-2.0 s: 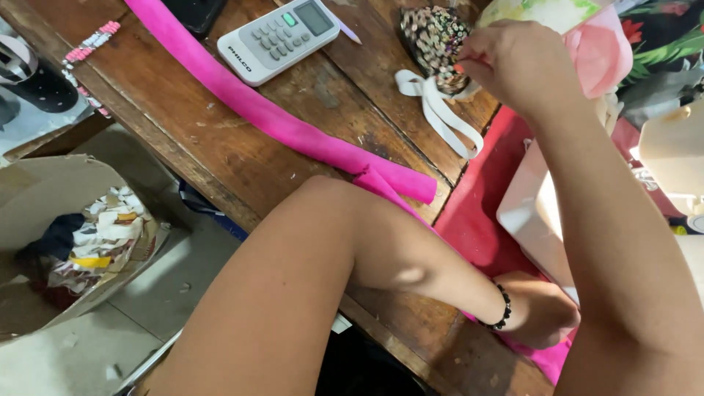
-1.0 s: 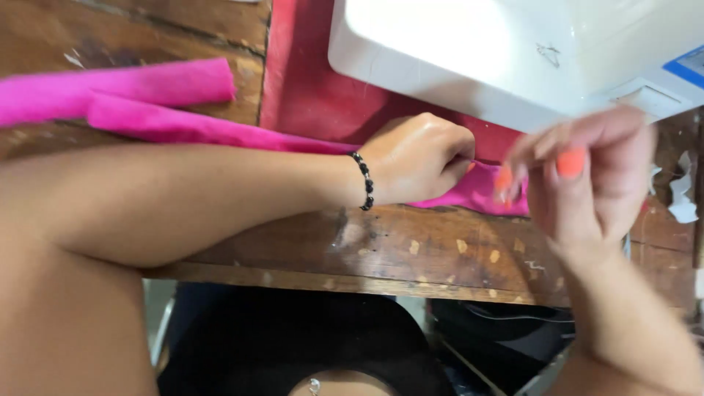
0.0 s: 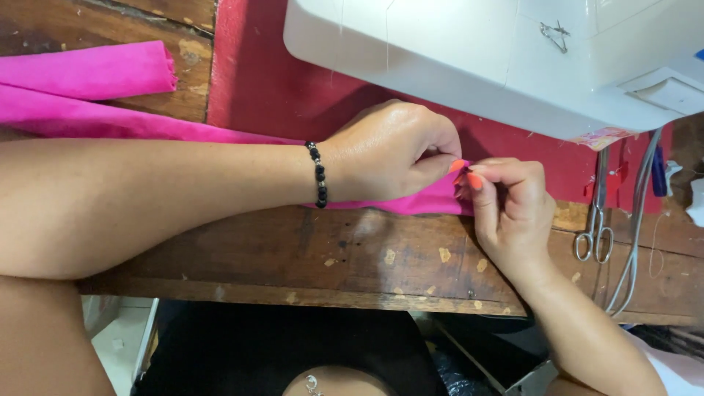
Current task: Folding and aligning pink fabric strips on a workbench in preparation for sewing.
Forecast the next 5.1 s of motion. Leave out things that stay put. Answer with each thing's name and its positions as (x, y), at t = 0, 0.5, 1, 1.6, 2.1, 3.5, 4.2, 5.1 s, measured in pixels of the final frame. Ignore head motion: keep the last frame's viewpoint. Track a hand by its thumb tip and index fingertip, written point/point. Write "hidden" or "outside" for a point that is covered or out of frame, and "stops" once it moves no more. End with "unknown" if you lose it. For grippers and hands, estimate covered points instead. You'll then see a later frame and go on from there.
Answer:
pink fabric strip with open edges: (341, 205) (359, 202) (353, 200) (334, 209) (404, 203) (337, 231) (382, 201) (429, 144)
left hand: (447, 157)/(446, 168) (446, 157)/(453, 155) (444, 158)/(457, 166) (436, 188)/(458, 188) (369, 194)/(391, 198) (72, 136)/(108, 136) (282, 169)/(273, 188) unknown
right hand: (479, 175)/(484, 172) (484, 175)/(490, 171) (479, 178)/(485, 172) (481, 197)/(497, 194) (540, 227)/(545, 222) (448, 270)/(435, 247) (445, 220)/(455, 200) (510, 220)/(503, 212)

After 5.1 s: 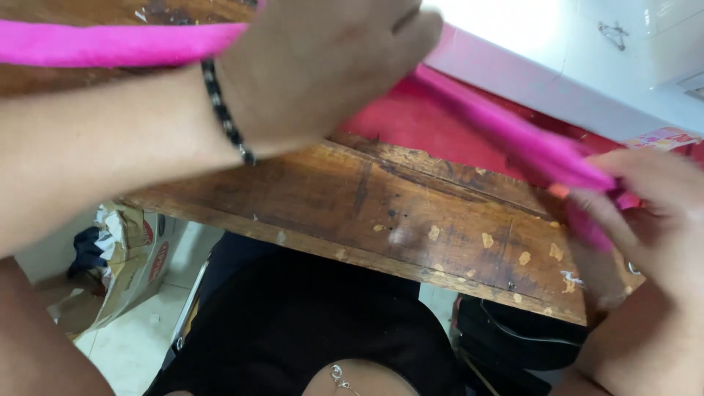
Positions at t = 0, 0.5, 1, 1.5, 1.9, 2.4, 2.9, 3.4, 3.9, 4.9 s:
pink fabric strip with open edges: (484, 119) (398, 157) (402, 133) (373, 154) (391, 128) (444, 154) (449, 145) (464, 148) (465, 172) (464, 168)
right hand: (561, 193)/(555, 186) (485, 220)/(478, 189) (430, 178)/(431, 169) (416, 189)/(430, 183) (440, 187)/(447, 183) (461, 184)/(468, 174) (514, 172)/(495, 163) (489, 156)/(501, 162) (493, 170)/(491, 134) (486, 150)/(473, 144)

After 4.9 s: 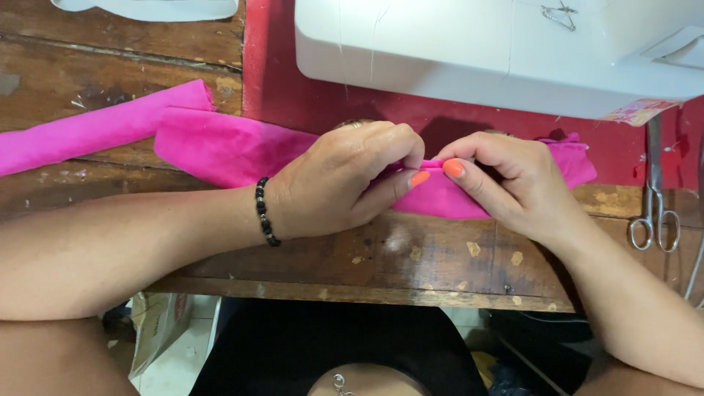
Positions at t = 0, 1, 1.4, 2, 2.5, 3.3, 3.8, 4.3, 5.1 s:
pink fabric strip with open edges: (424, 196) (432, 193) (437, 191) (428, 200) (327, 149) (389, 185) (399, 193) (392, 186) (391, 183)
left hand: (419, 172)/(409, 173) (444, 176)/(431, 169) (439, 161)/(439, 164) (444, 182)/(435, 162) (428, 167)/(428, 170) (375, 143)/(370, 158) (415, 177)/(392, 163) (396, 157)/(383, 164) (399, 149)/(409, 149)
right hand: (445, 170)/(433, 164) (472, 197)/(477, 179) (480, 158)/(476, 156) (462, 161)/(467, 164) (409, 196)/(416, 143) (416, 158)/(418, 155) (415, 155)/(419, 152) (417, 151)/(421, 142) (426, 151)/(427, 153)

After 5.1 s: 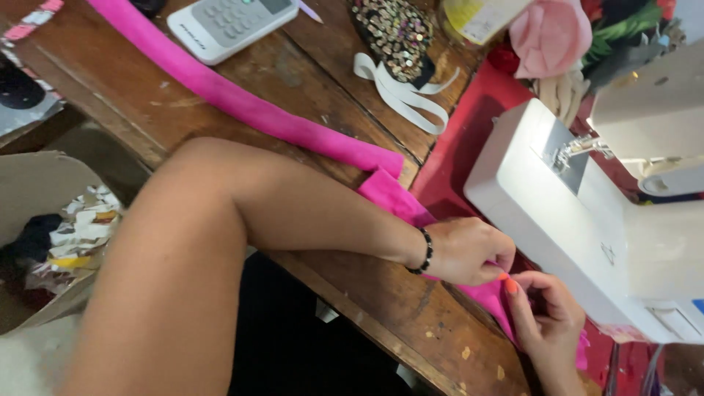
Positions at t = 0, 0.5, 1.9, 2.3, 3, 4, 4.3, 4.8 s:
pink fabric strip with open edges: (473, 290) (466, 293) (481, 286) (488, 291) (489, 290) (481, 293) (481, 295) (484, 303)
left hand: (497, 272)/(499, 275) (500, 276)/(504, 281) (506, 269)/(500, 267) (508, 273)/(508, 273) (511, 272)/(507, 274) (506, 274)/(508, 284) (509, 281)/(508, 289) (506, 289)/(509, 297)
right hand: (512, 283)/(512, 285) (446, 51)/(435, 43) unknown

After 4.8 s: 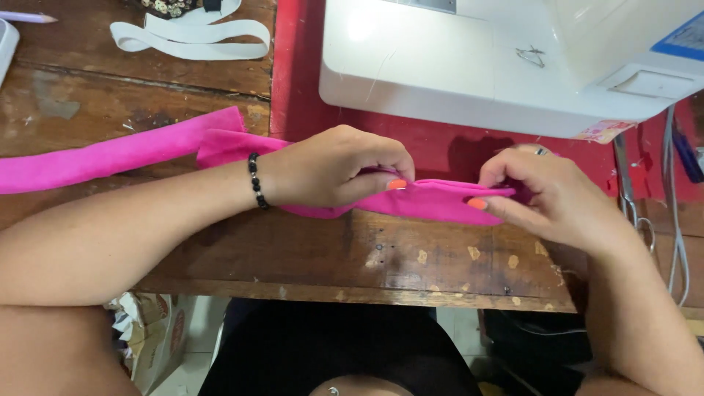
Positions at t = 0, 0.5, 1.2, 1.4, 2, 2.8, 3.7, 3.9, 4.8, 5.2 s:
pink fabric strip with open edges: (401, 201) (451, 215) (427, 208) (416, 206) (410, 197) (421, 206) (422, 198) (419, 196) (394, 197) (390, 200)
left hand: (396, 180)/(408, 186) (428, 190)/(432, 200) (388, 192)/(410, 179) (365, 179)/(389, 178) (325, 163)/(321, 164) (400, 173)/(382, 184) (376, 186)/(379, 199) (357, 176)/(364, 186) (346, 183)/(337, 197) (210, 136)/(209, 159)
right hand: (482, 204)/(483, 197) (579, 228)/(572, 205) (438, 207)/(448, 201) (428, 211)/(431, 200) (420, 189)/(424, 184) (414, 186)/(415, 180) (420, 180)/(419, 170) (415, 188)/(419, 175) (393, 192)/(388, 182) (398, 186)/(391, 179)

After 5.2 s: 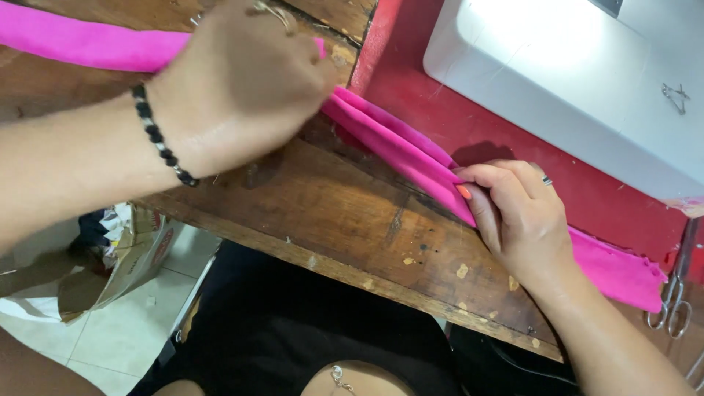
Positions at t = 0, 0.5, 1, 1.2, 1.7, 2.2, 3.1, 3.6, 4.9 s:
pink fabric strip with open edges: (456, 198) (471, 208) (471, 200) (470, 201) (469, 204) (465, 203) (473, 198) (458, 199) (443, 191)
left hand: (284, 62)/(273, 87) (448, 151)/(438, 179) (448, 212)/(459, 164) (464, 160)/(445, 167) (458, 196)/(440, 166) (444, 194)/(423, 174) (434, 164)/(431, 168) (456, 173)/(454, 163) (421, 149)/(441, 139)
right hand: (466, 185)/(462, 175) (485, 185)/(495, 169) (485, 181)/(487, 170) (489, 183)/(493, 165) (481, 184)/(495, 166) (479, 184)/(491, 166) (489, 175)/(500, 170) (470, 186)/(493, 156) (443, 163)/(470, 171)

